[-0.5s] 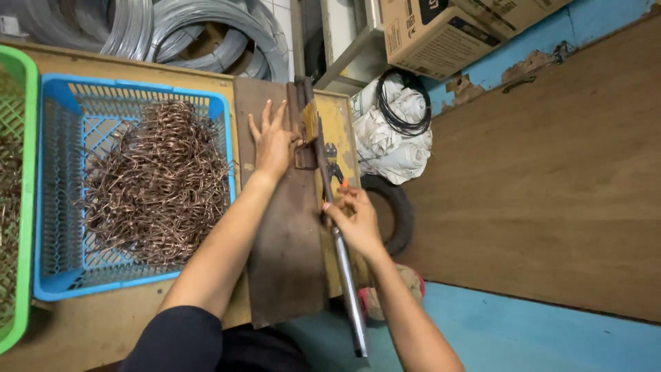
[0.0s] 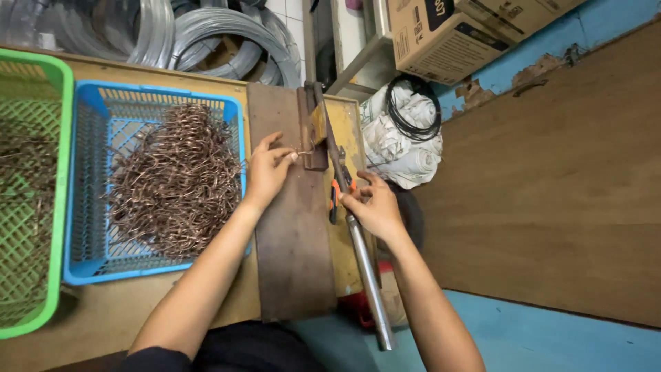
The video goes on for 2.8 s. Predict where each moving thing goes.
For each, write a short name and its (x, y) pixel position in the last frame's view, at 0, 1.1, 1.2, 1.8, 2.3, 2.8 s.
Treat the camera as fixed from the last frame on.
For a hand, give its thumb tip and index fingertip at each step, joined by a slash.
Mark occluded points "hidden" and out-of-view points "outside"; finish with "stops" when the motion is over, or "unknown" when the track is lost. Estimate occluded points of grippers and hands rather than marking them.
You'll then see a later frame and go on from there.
metal bender lever handle: (353, 225) (303, 209) stops
green plastic basket: (29, 191) (29, 191) (29, 191) (29, 191) outside outside
left hand: (294, 157)/(295, 154) (143, 203)/(141, 198) (120, 195)/(118, 192) (95, 175)/(107, 178) outside outside
right hand: (341, 199)/(348, 205) (178, 190)/(184, 181) (157, 181)/(163, 171) (135, 151)/(139, 138) outside outside/(10, 215)

